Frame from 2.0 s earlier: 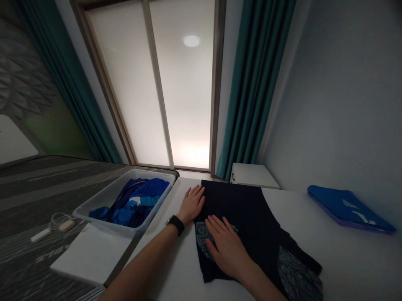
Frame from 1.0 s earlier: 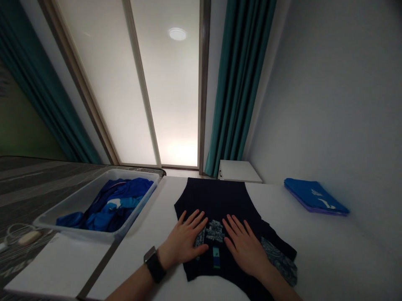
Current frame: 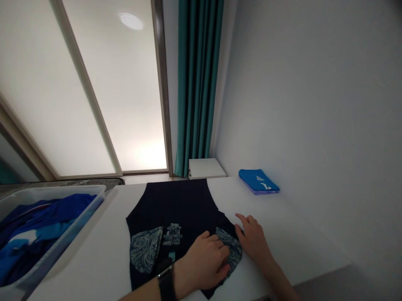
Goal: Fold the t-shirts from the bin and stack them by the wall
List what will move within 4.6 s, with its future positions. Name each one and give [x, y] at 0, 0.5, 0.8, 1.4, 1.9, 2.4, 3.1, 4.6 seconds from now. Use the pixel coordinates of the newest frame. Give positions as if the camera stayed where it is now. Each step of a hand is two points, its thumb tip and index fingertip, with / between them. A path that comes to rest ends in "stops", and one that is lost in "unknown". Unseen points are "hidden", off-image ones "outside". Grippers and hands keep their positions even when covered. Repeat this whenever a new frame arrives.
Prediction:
left hand: [229, 268]/[222, 262] [226, 266]/[223, 266] [204, 250]/[202, 259] [191, 253]/[191, 255] [203, 283]/[203, 265] [187, 246]/[190, 245] [185, 256]/[187, 255] [200, 291]/[199, 282]
right hand: [237, 225]/[235, 216] [236, 223]/[229, 215] [222, 210]/[215, 203] [211, 202]/[206, 199] [210, 211]/[209, 210] [208, 213]/[204, 207] [195, 245]/[190, 232] [208, 283]/[202, 288]

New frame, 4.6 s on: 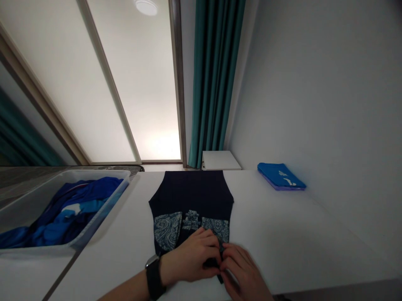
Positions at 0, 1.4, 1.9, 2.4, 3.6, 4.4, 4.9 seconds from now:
navy t-shirt with patterned sleeves: [192, 212] [191, 213] [192, 211] [192, 212] [194, 219] [195, 225] [195, 224]
left hand: [219, 274]/[218, 266] [175, 261]/[187, 230] [180, 252]/[190, 220] [174, 232]/[181, 210] [183, 213]/[184, 196] [182, 203]/[182, 190] [178, 198]/[176, 186]
right hand: [227, 269]/[222, 272] [190, 259]/[184, 230] [200, 238]/[199, 216] [207, 229]/[202, 213] [202, 210]/[204, 195] [206, 202]/[207, 191] [208, 195]/[211, 185]

